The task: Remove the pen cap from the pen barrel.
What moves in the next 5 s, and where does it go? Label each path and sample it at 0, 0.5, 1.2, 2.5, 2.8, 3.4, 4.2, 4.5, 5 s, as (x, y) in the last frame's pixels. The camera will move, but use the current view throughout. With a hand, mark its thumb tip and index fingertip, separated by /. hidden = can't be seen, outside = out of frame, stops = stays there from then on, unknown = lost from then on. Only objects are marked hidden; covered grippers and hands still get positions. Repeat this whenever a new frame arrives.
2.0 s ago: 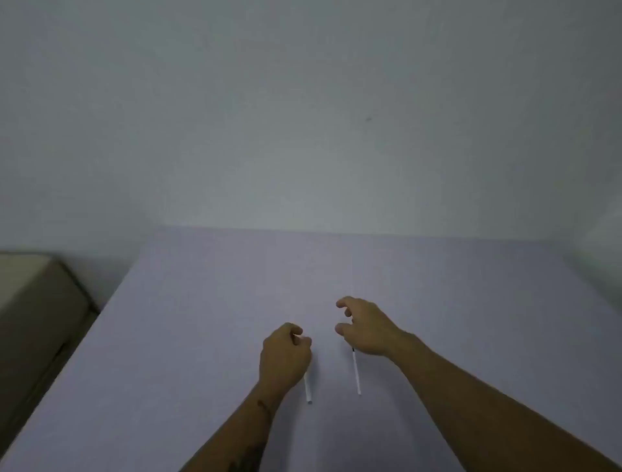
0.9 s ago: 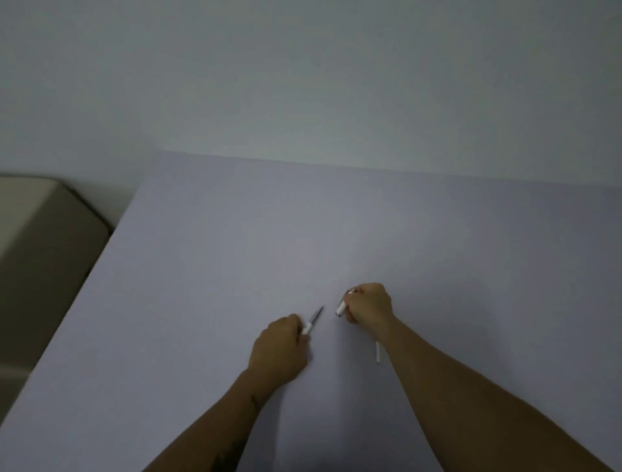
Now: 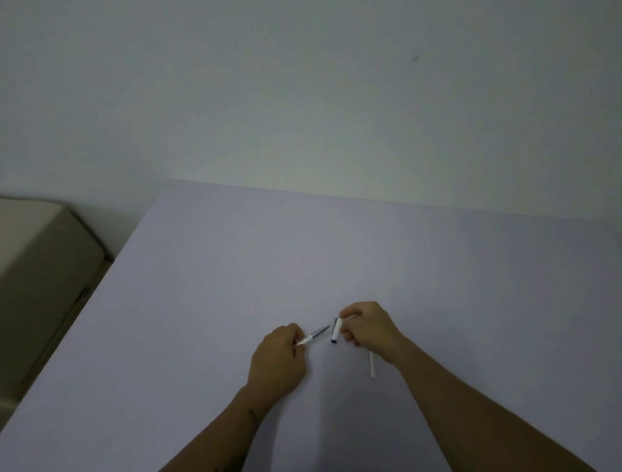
white pen barrel: (302, 342) (309, 330) (308, 329) (311, 345) stops
silver pen tip section: (320, 331) (328, 328) (328, 325) (327, 307) (328, 307) (329, 308) (328, 310) (330, 312) (330, 316)
left hand: (299, 342)/(302, 345) (304, 329)/(311, 327) (302, 322)/(308, 323) (316, 330)/(319, 331) (314, 327)/(317, 328) (314, 331)/(318, 331) (313, 332)/(318, 332) (313, 333)/(317, 334) (314, 338)/(318, 339)
right hand: (348, 327)/(340, 323) (331, 320)/(332, 338) (330, 330)/(327, 327) (326, 309)/(321, 316) (323, 305)/(319, 312) (332, 311)/(320, 312) (332, 311)/(320, 309) (330, 313)/(321, 315) (331, 319)/(321, 315)

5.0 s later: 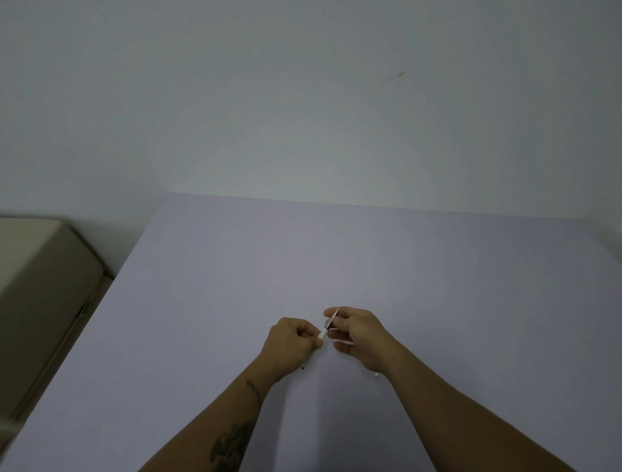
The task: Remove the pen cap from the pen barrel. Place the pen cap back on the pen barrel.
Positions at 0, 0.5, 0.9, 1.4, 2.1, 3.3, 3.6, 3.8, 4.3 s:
white pen barrel: (317, 345) (317, 345) (317, 345) (317, 346) (308, 338) (348, 339) (345, 342) (343, 348) (343, 348)
silver pen tip section: (332, 317) (332, 320) (332, 322) (333, 321) (356, 316) (348, 332) stops
clear refill with dark ink: hidden hidden hidden hidden (316, 325) (395, 314) (388, 344) (390, 347) hidden
white pen refill: (376, 375) (376, 375) (376, 375) (376, 375) (376, 375) (376, 375) (376, 375) (376, 375) (372, 340)
left hand: (318, 339)/(322, 340) (318, 341)/(321, 341) (317, 342)/(320, 341) (316, 344)/(318, 343) (306, 341)/(308, 345) (346, 342)/(347, 345) (341, 345)/(344, 349) (339, 351)/(341, 355) (338, 352)/(339, 355)
right hand: (333, 320)/(324, 316) (334, 322)/(324, 320) (334, 325)/(322, 323) (335, 326)/(324, 322) (353, 321)/(355, 314) (391, 312)/(389, 321) (387, 342)/(391, 344) (387, 340)/(393, 342) (378, 350)/(379, 345)

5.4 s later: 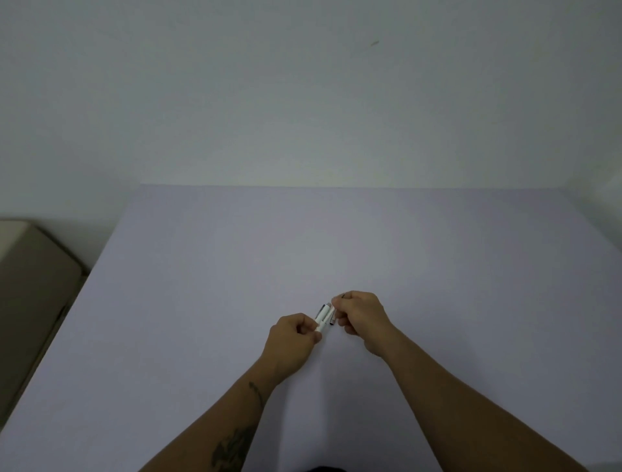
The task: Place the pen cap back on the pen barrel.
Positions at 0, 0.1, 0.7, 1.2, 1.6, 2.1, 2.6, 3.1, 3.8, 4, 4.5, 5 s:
white pen barrel: (318, 330) (319, 330) (301, 337) (297, 339) (297, 332) (300, 328) (301, 329) (302, 327) stops
silver pen tip section: (333, 318) (333, 318) (333, 318) (333, 309) (332, 301) (321, 302) (321, 304) (313, 316) (319, 307) (319, 304) (318, 302) (316, 307)
white pen refill: (329, 314) (329, 316) (309, 325) (307, 325) (307, 317) (308, 314) (310, 316) hidden hidden hidden hidden hidden
left hand: (318, 332)/(319, 333) (320, 331)/(321, 333) (301, 339)/(302, 340) (297, 342)/(298, 345) (295, 334)/(297, 338) (298, 330)/(300, 331) (299, 331)/(302, 333) (298, 329)/(302, 330) (306, 326)/(309, 326) (306, 322)/(308, 324) (308, 323)/(311, 324) (307, 329)/(307, 328)
right hand: (336, 304)/(333, 309) (335, 308)/(332, 312) (342, 314)/(343, 314) (329, 310)/(340, 313) (336, 300)/(334, 300) (326, 302)/(324, 302) (329, 302)/(325, 303) (319, 311)/(318, 315) (314, 303)/(323, 311) (321, 300)/(313, 297) (320, 302)/(311, 300) (316, 306)/(307, 304)

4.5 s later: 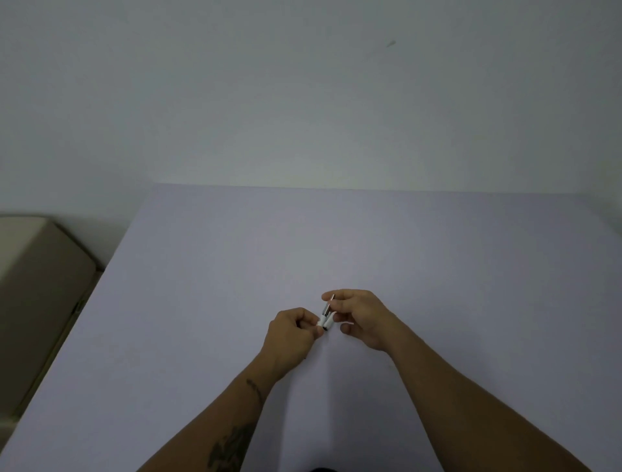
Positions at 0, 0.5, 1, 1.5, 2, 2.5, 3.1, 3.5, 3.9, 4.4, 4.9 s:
white pen barrel: (320, 324) (316, 327) (319, 327) (319, 328) (319, 325) (316, 324) (316, 324) (317, 323) (317, 323) (310, 318) (296, 325)
silver pen tip section: (328, 306) (326, 311) (331, 310) (331, 310) (330, 307) (327, 307) (329, 307) (330, 306) (330, 308) (323, 306) (305, 312)
left hand: (319, 327)/(321, 328) (317, 333)/(318, 331) (321, 331)/(321, 330) (320, 334)/(321, 333) (319, 331)/(319, 329) (317, 329)/(317, 327) (317, 328)/(318, 327) (319, 325)/(320, 325) (319, 325)/(319, 325) (307, 320)/(310, 321) (292, 328)/(297, 330)
right hand: (331, 306)/(322, 304) (327, 309)/(318, 308) (325, 305)/(325, 310) (326, 312)/(327, 316) (325, 308)/(324, 315) (322, 307)/(321, 312) (326, 309)/(317, 307) (325, 307)/(319, 307) (322, 306)/(330, 313) (321, 305)/(323, 312) (331, 311)/(345, 307)

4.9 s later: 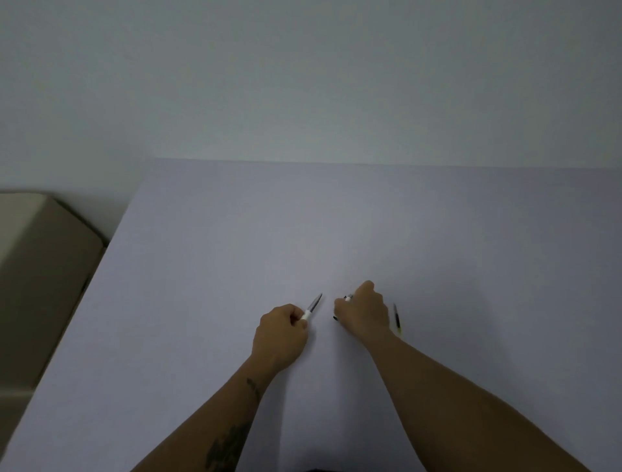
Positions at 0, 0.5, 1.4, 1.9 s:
white pen barrel: (305, 316) (305, 316) (327, 317) (355, 355)
white pen cap with clip: (343, 306) (339, 279) (340, 290) (351, 310)
left hand: (300, 319)/(306, 321) (299, 321)/(308, 319) (320, 319)/(325, 319) (312, 350)/(292, 303)
right hand: (342, 300)/(358, 296) (338, 280)/(336, 281) (334, 298)/(330, 298) (351, 319)/(355, 304)

